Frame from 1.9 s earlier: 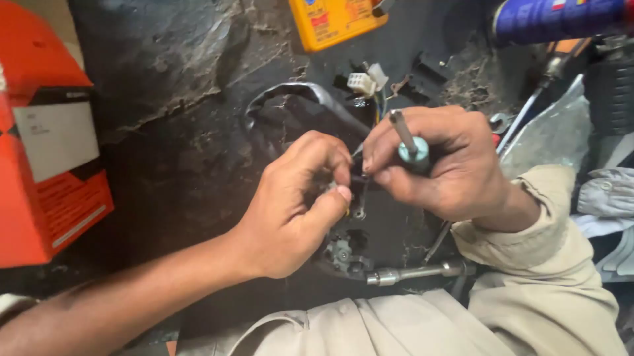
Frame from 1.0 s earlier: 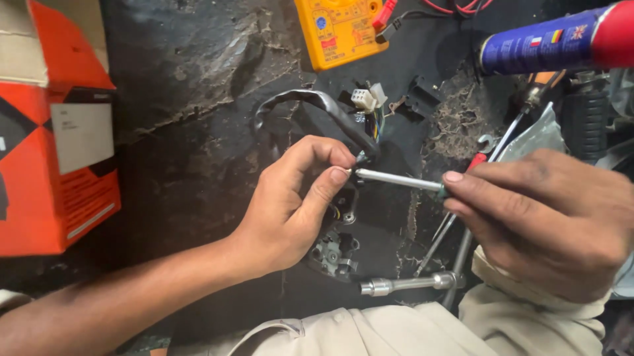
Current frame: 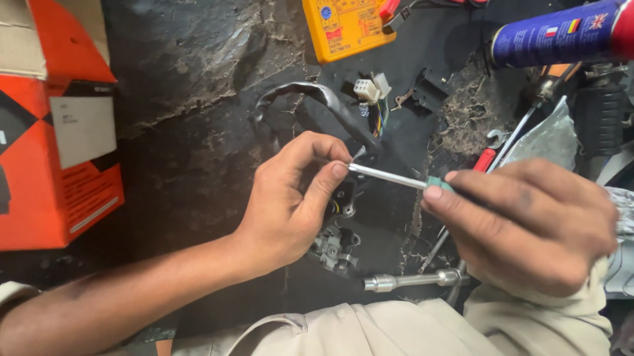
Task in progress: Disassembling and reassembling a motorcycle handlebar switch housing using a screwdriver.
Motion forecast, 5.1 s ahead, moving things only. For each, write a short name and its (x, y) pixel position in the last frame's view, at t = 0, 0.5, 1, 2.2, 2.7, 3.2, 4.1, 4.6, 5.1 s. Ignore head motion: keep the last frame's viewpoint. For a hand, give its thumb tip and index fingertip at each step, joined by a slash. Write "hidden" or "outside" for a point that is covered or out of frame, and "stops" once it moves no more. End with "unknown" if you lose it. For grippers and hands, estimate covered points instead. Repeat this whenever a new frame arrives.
green-handled screwdriver: (432, 185) (415, 191) (445, 134) hidden (388, 122) stops
handlebar switch housing with cable: (339, 220) (339, 220) (349, 223) (326, 230) (321, 233) (308, 234) (302, 230) (320, 234) (319, 231)
left hand: (342, 165)/(341, 162) (342, 166)/(339, 147) (346, 225)/(344, 198) (318, 219)/(321, 197) (319, 222)/(319, 198) (319, 225)/(315, 198) (302, 242)/(314, 205) (305, 218)/(292, 209) (304, 209)/(290, 194)
right hand: (454, 212)/(427, 199) (417, 196)/(432, 182) (451, 145)/(462, 127) (347, 150)/(326, 131) (353, 232)/(333, 224) (343, 221)/(317, 212) (366, 234)/(342, 223) (371, 256)/(370, 250) (371, 254)/(362, 235)

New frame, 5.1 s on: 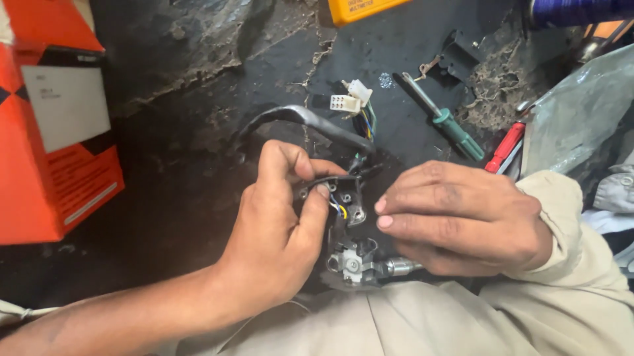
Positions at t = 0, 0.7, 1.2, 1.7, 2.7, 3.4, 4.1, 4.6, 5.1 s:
green-handled screwdriver: (442, 118) (442, 118) (442, 118) (442, 118) (442, 118) (442, 118) (546, 199) (417, 264) (411, 258)
handlebar switch housing with cable: (342, 210) (352, 221) (348, 222) (344, 222) (342, 220) (340, 215) (343, 225) (341, 231) (345, 230)
left hand: (319, 186)/(303, 168) (323, 194)/(309, 173) (327, 190)/(303, 176) (326, 190)/(300, 173) (327, 204)/(308, 186) (323, 204)/(305, 186) (331, 218)/(309, 210) (336, 223)/(311, 216) (337, 222)/(315, 212)
right hand: (394, 234)/(388, 214) (367, 205)/(342, 192) (361, 203)/(311, 190) (371, 205)/(334, 195) (369, 212)/(335, 188) (396, 216)/(357, 183) (541, 219)/(558, 203) (467, 275)/(436, 277) (461, 279)/(429, 270)

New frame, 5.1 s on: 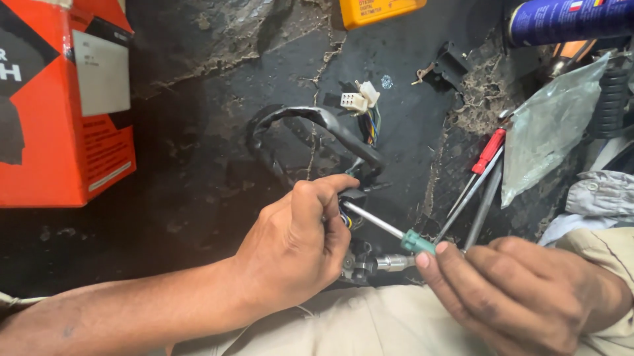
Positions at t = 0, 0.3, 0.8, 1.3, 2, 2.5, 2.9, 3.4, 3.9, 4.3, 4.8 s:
green-handled screwdriver: (411, 240) (398, 255) (398, 247) (397, 243) (421, 254) (421, 253) (414, 251) (427, 253) (415, 245) (414, 245) (412, 233)
handlebar switch housing with cable: (351, 218) (355, 218) (354, 221) (352, 218) (372, 236) (375, 241) (379, 239) (386, 235) (380, 228) (377, 224) (374, 228)
left hand: (342, 212)/(325, 199) (342, 215)/(330, 201) (343, 218)/(334, 209) (338, 232)/(334, 207) (359, 261)/(347, 201) (360, 269)/(349, 210) (360, 262)/(347, 206) (369, 258)/(352, 208) (365, 254)/(348, 211) (365, 258)/(363, 204) (362, 256)/(364, 206)
right hand: (454, 261)/(427, 252) (455, 271)/(420, 275) (441, 279)/(417, 261) (447, 279)/(424, 252) (433, 272)/(441, 248) (439, 268)/(440, 250) (437, 282)/(430, 250) (433, 284)/(441, 253) (449, 292)/(444, 242) (463, 262)/(443, 261) (424, 259)/(446, 251)

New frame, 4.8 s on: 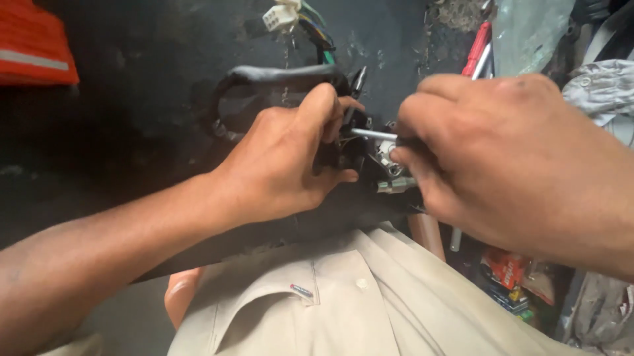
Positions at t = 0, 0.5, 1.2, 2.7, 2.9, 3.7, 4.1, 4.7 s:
green-handled screwdriver: (392, 137) (371, 130) (373, 130) (416, 43) stops
handlebar switch housing with cable: (353, 143) (350, 141) (355, 146) (362, 123) (358, 121) (358, 145) (327, 95) (311, 90)
black plastic cover plate: outside outside outside outside outside outside outside (388, 141)
left hand: (347, 179)/(337, 120) (345, 173)/(345, 111) (345, 170)/(333, 131) (333, 134)/(342, 89) (330, 152)/(329, 90) (322, 179)/(358, 114) (297, 72)/(302, 22) (294, 85)/(286, 3)
right hand: (411, 161)/(432, 146) (440, 184)/(400, 135) (414, 162)/(384, 136) (386, 165)/(419, 119) (387, 160)/(421, 118) (401, 199)/(424, 134) outside (435, 119)/(429, 92)

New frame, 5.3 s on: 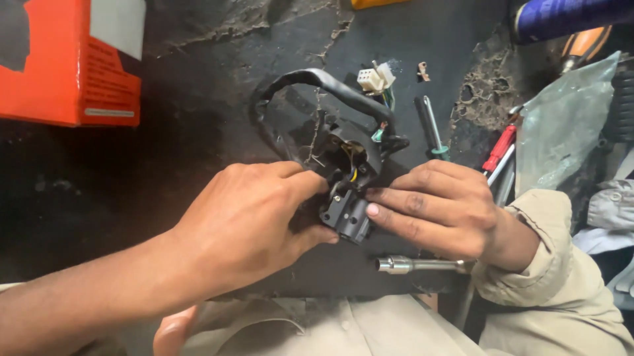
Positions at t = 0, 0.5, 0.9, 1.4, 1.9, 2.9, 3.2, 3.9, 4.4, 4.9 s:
handlebar switch housing with cable: (349, 173) (349, 173) (350, 175) (359, 173) (367, 170) (372, 172) (370, 170) (365, 171) stops
black plastic cover plate: (347, 215) (349, 214) (349, 212) (359, 218) (363, 215) (369, 216) (369, 218) (356, 202) (350, 196) (351, 197)
left hand: (326, 240)/(316, 193) (332, 246)/(306, 211) (340, 241)/(319, 205) (340, 251)/(312, 221) (316, 231)/(307, 221) (319, 238)/(315, 223) (326, 227)/(316, 219) (328, 238)/(341, 213) stops
right hand: (384, 222)/(373, 201) (388, 220)/(375, 198) (398, 229)/(374, 202) (395, 217)/(378, 200) (390, 224)/(380, 202) (394, 220)/(385, 203) (398, 219)/(391, 204) (377, 212)/(368, 191) (364, 211)/(357, 187) (375, 218)/(359, 191)

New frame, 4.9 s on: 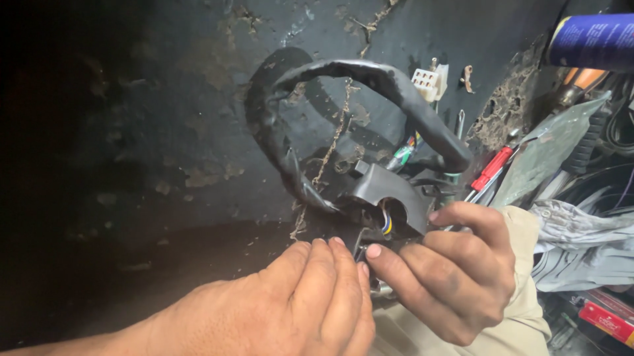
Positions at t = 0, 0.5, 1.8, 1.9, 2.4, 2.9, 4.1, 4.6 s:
green-handled screwdriver: (459, 133) (459, 133) (481, 219) (545, 274) outside outside (434, 319) (418, 297)
handlebar switch housing with cable: (384, 212) (382, 211) (375, 238) (380, 237) (380, 240) (378, 238) (381, 228) (380, 229)
black plastic cover plate: (365, 249) (363, 246) (376, 288) (381, 290) (380, 290) (374, 282) (371, 270) (374, 270)
left hand: (335, 303)/(350, 270) (336, 303)/(346, 276) (328, 301)/(355, 286) (336, 301)/(359, 285) (338, 304)/(366, 289) (335, 308)/(361, 289) (334, 303)/(360, 279) (336, 303)/(361, 278)
right hand: (380, 269)/(375, 243) (387, 280)/(370, 247) (461, 238)/(476, 202) (527, 285)/(541, 244) outside/(511, 349) (527, 340)/(487, 343) (472, 314)/(510, 277) (481, 302)/(479, 265)

